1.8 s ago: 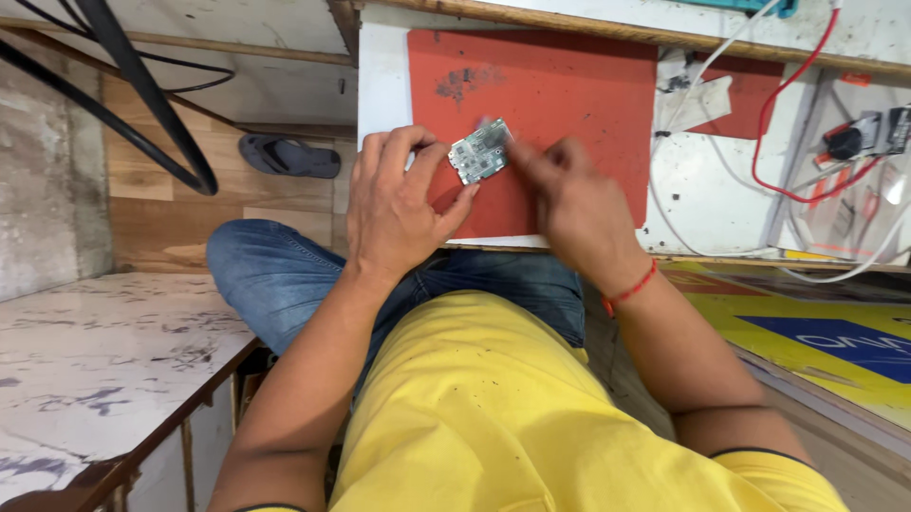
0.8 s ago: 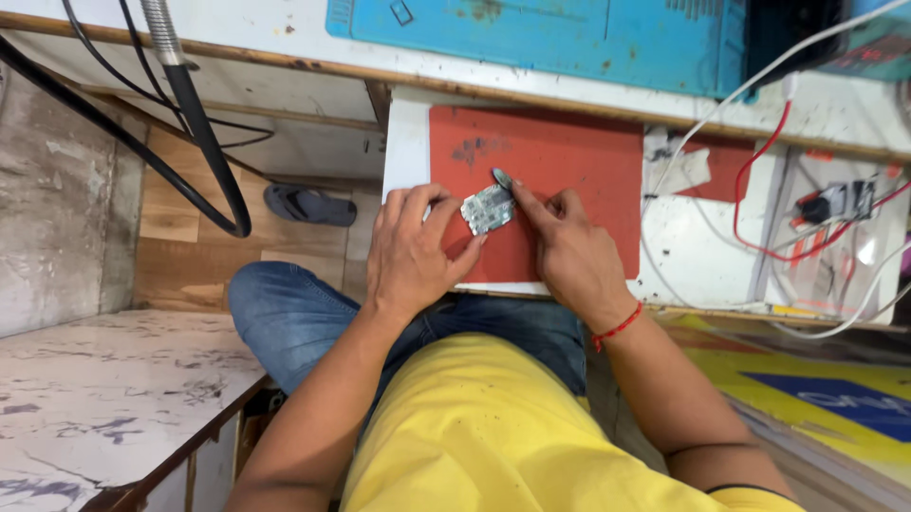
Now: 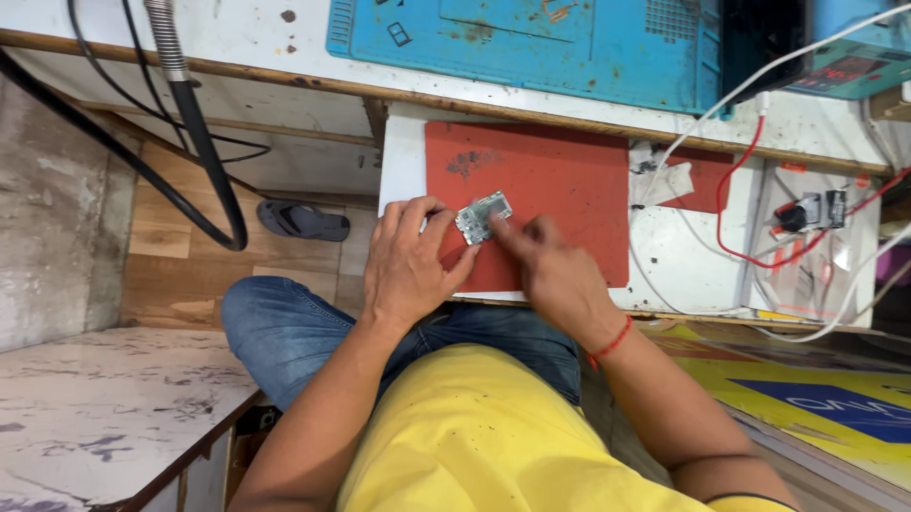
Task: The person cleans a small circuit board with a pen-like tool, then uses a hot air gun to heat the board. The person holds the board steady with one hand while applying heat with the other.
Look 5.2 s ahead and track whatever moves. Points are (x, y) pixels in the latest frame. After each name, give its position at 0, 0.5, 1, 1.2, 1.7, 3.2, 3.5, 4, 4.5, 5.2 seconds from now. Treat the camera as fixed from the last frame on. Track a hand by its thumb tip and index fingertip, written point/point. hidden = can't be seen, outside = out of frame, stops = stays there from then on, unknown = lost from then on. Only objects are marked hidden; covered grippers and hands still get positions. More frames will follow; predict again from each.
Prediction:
purple toothbrush: (531, 262) (532, 274) (526, 270) (522, 250) (525, 263) (519, 260) (533, 232) (541, 238) (534, 232) (529, 230)
right hand: (534, 259)/(496, 218) (529, 274)/(500, 228) (528, 269)/(489, 230) (523, 259)/(491, 216) (527, 263)/(486, 227) (520, 255)/(481, 221) (534, 237)/(500, 196) (542, 246)/(513, 204) (534, 239)/(505, 197) (523, 246)/(497, 208)

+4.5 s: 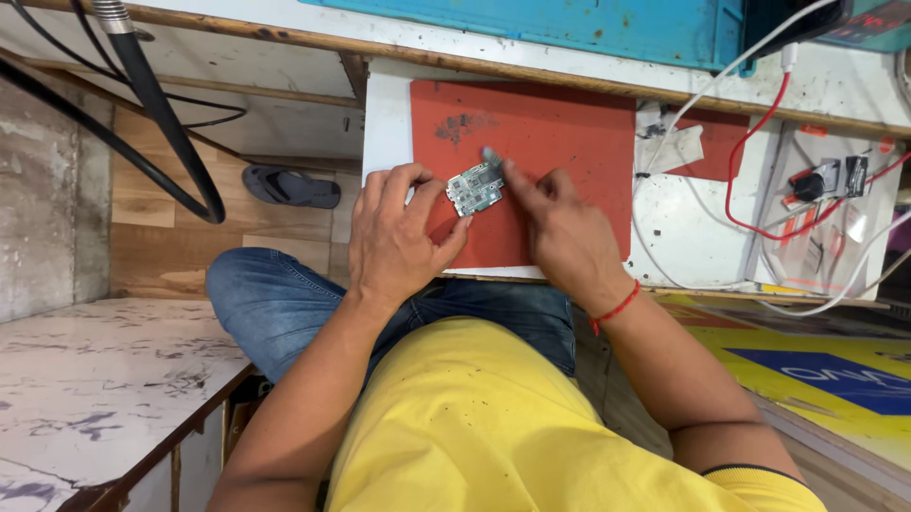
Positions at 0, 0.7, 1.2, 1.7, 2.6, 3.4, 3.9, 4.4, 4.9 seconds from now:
small green circuit board: (475, 188) (471, 185) (470, 194) (470, 194) (470, 194) (478, 183) (474, 178) (479, 180) (479, 168)
purple toothbrush: (537, 206) (532, 204) (622, 175) (616, 182) (603, 170) stops
black hot air gun with hose: (110, 13) (110, 13) (110, 13) (215, 134) (387, 333) (364, 240) (361, 243) (366, 239) (372, 222)
left hand: (465, 222)/(446, 187) (464, 220)/(443, 185) (279, 76)/(191, 35) unknown
right hand: (537, 214)/(507, 167) (525, 220)/(497, 180) (615, 191)/(618, 155) (593, 210)/(620, 166) (467, 295)/(466, 256) (514, 189)/(495, 159) (510, 179)/(489, 147) stops

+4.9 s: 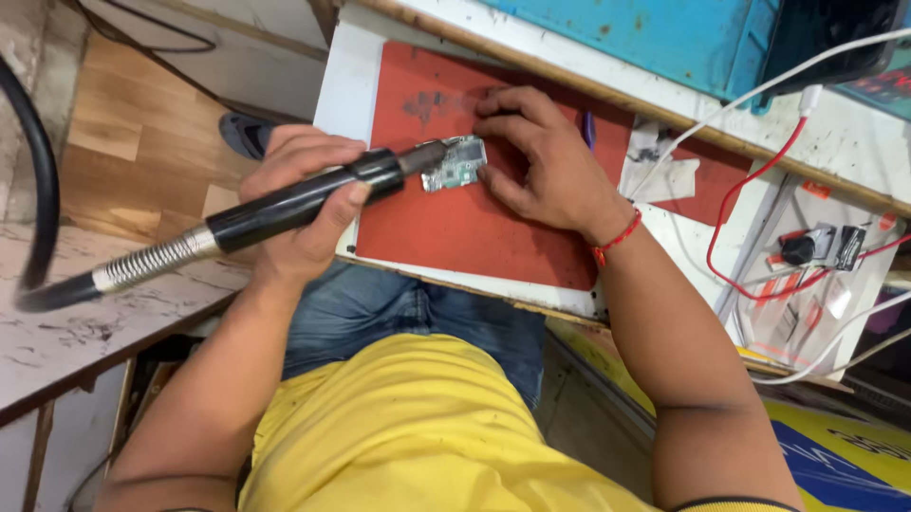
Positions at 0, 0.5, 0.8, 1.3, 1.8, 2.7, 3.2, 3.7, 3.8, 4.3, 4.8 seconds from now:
black hot air gun with hose: (302, 202) (305, 229) (290, 219) (303, 220) (315, 222) (310, 207) (313, 202) (308, 191) (314, 201) (310, 199) (303, 194)
left hand: (373, 205)/(363, 176) (371, 207)/(358, 173) (365, 204)/(352, 173) (367, 202)/(353, 171) (376, 211)/(367, 179) (379, 205)/(367, 170) (380, 197)/(369, 162) stops
right hand: (485, 182)/(478, 138) (483, 180)/(476, 139) (483, 181)/(476, 139) (483, 181)/(475, 139) (492, 179)/(481, 136) (498, 181)/(488, 138) stops

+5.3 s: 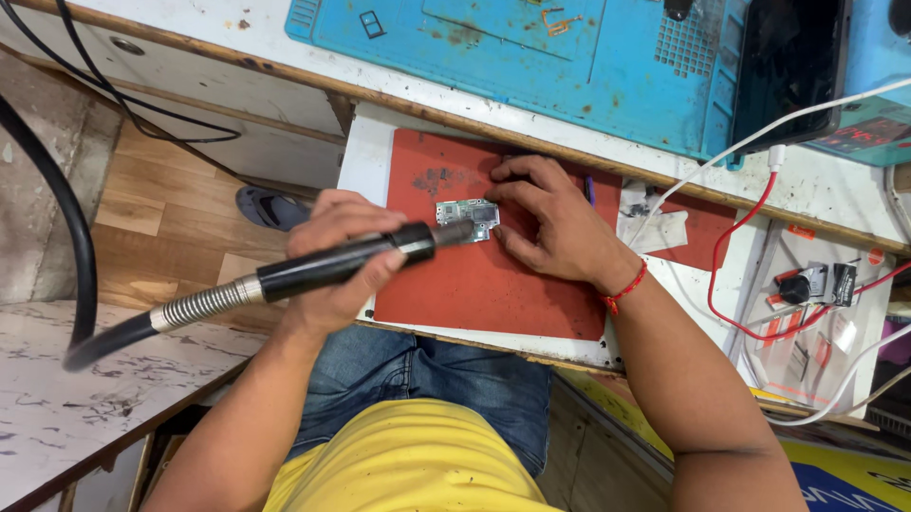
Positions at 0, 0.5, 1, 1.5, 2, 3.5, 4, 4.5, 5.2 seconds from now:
black hot air gun with hose: (343, 262) (344, 272) (351, 272) (347, 270) (328, 251) (353, 269) (346, 265) (341, 257) (337, 268)
left hand: (398, 250)/(389, 222) (400, 259)/(391, 230) (412, 265)/(403, 237) (413, 267)/(404, 236) (395, 246)/(383, 214) (411, 261)/(399, 225) (406, 261)/(396, 228) (403, 259)/(391, 224) (390, 253)/(379, 227)

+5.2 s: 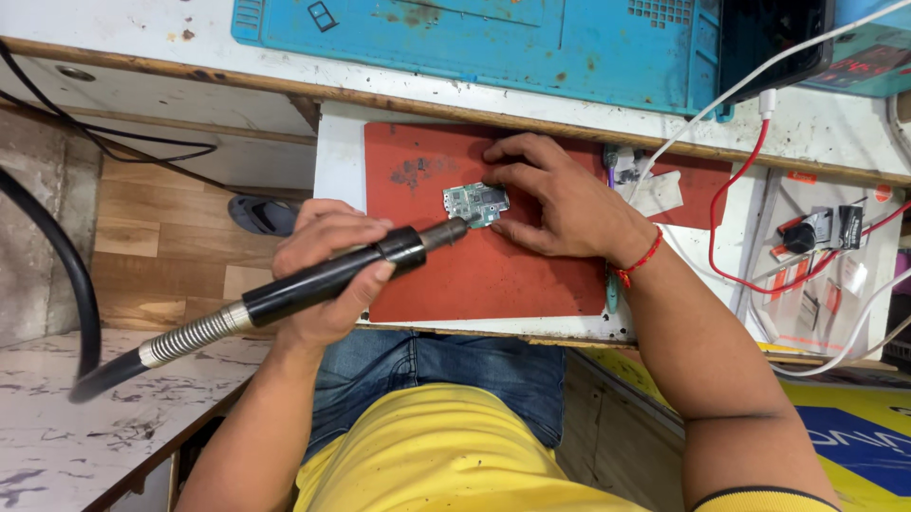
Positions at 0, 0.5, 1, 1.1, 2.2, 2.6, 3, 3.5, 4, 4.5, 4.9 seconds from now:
black hot air gun with hose: (332, 277) (334, 277) (326, 269) (337, 283) (350, 272) (329, 262) (343, 288) (345, 293) (348, 285) (338, 272) (326, 267)
left hand: (385, 255)/(371, 229) (391, 260)/(380, 227) (391, 260)/(376, 226) (395, 265)/(380, 231) (410, 262)/(390, 224) (394, 254)/(374, 221) (400, 271)/(383, 235) (400, 276)/(384, 240) (402, 266)/(382, 229) (399, 258)/(380, 224) (388, 251)/(369, 216)

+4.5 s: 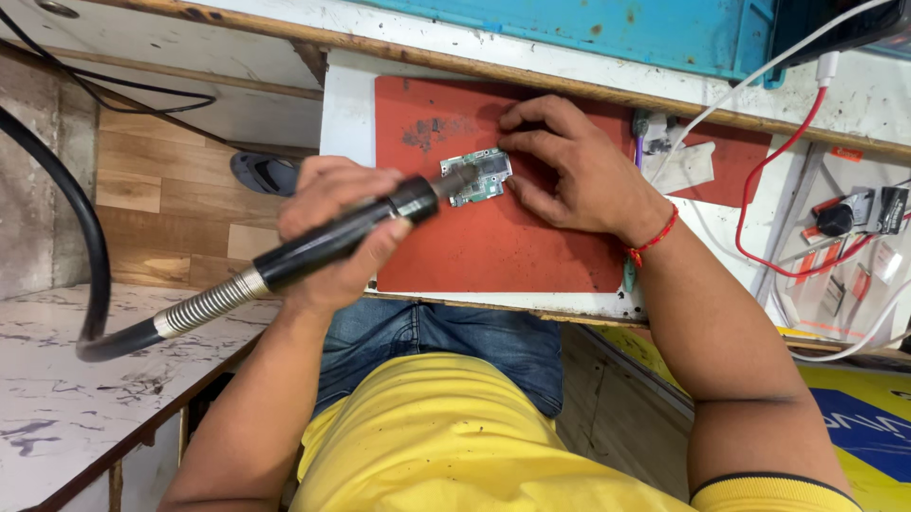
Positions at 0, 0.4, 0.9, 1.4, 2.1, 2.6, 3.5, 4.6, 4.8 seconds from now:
right hand: (516, 185)/(502, 146) (514, 187)/(503, 149) (513, 188)/(501, 151) (511, 189)/(499, 153) (511, 195)/(499, 158) (513, 185)/(504, 146) (504, 227)/(493, 140) (515, 189)/(502, 150) (515, 189)/(502, 150)

